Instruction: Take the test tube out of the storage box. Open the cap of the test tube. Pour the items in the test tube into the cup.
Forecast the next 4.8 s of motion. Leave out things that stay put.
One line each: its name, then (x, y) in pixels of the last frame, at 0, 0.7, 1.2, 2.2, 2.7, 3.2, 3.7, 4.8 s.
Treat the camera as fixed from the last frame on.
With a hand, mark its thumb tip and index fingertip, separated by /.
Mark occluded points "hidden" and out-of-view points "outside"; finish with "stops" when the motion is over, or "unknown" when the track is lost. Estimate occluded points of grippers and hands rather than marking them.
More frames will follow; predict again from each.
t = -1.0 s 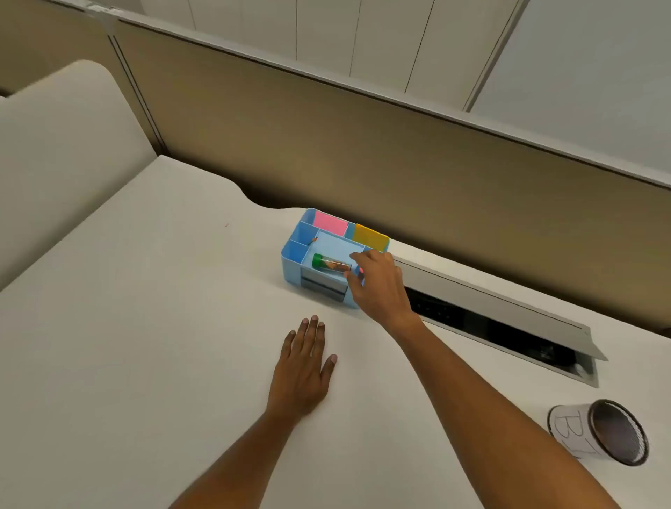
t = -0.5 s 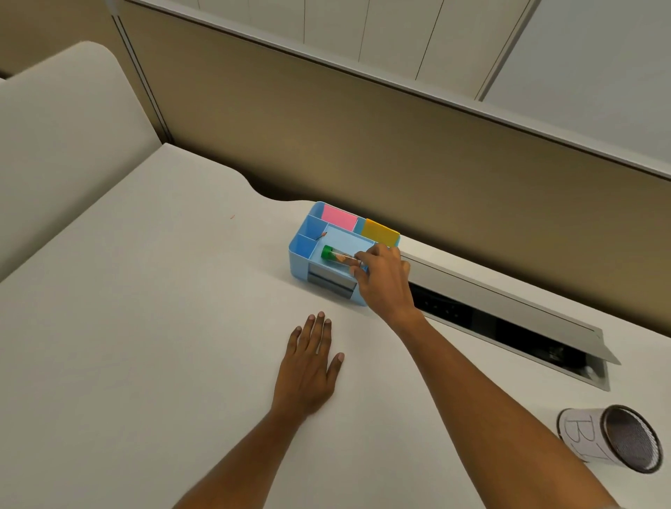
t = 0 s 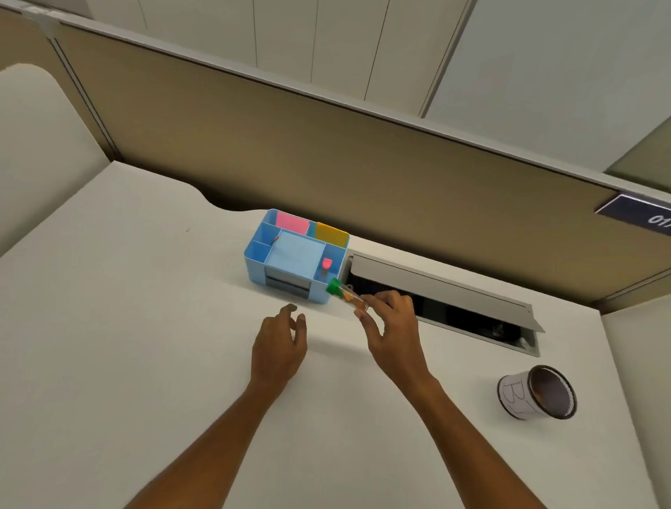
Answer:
clear test tube: (351, 297) (516, 416) (575, 485) (592, 421) (589, 412) (585, 413) (592, 412) (599, 412)
green test tube cap: (334, 287) (498, 398) (570, 476) (529, 403) (519, 406) stops
left hand: (299, 316)/(293, 309) (510, 384)/(495, 385) (586, 466)/(570, 460) (529, 395)/(522, 388) (518, 397)/(513, 393) stops
right hand: (359, 312)/(362, 299) (517, 438)/(530, 410) (562, 480)/(555, 461) (590, 425)/(593, 416) (586, 416)/(599, 395) (583, 417)/(586, 406) (593, 417)/(626, 403) (599, 421)/(615, 401)

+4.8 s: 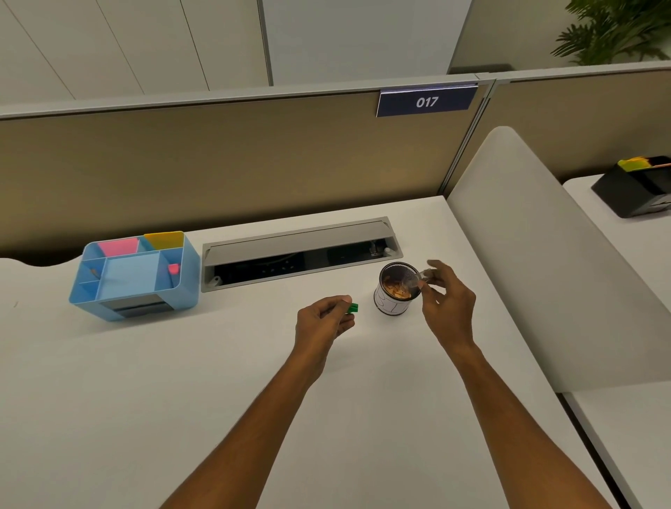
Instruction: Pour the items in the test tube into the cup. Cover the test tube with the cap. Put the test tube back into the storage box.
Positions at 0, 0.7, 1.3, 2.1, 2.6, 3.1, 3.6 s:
clear test tube: (421, 279) (343, 296) (221, 354) (141, 383) (156, 340) (140, 274) (136, 277)
green test tube cap: (353, 307) (316, 296) (196, 360) (122, 386) (129, 340) (114, 274) (116, 284)
left hand: (349, 299)/(349, 298) (310, 292)/(311, 283) (181, 360)/(199, 342) (112, 383)/(126, 365) (125, 345)/(132, 330) (119, 328)/(97, 318) (140, 353)/(120, 341)
right hand: (424, 286)/(428, 265) (355, 306)/(362, 287) (239, 365)/(236, 333) (158, 391)/(149, 375) (166, 351)/(169, 329) (140, 280)/(148, 263) (137, 280)/(144, 266)

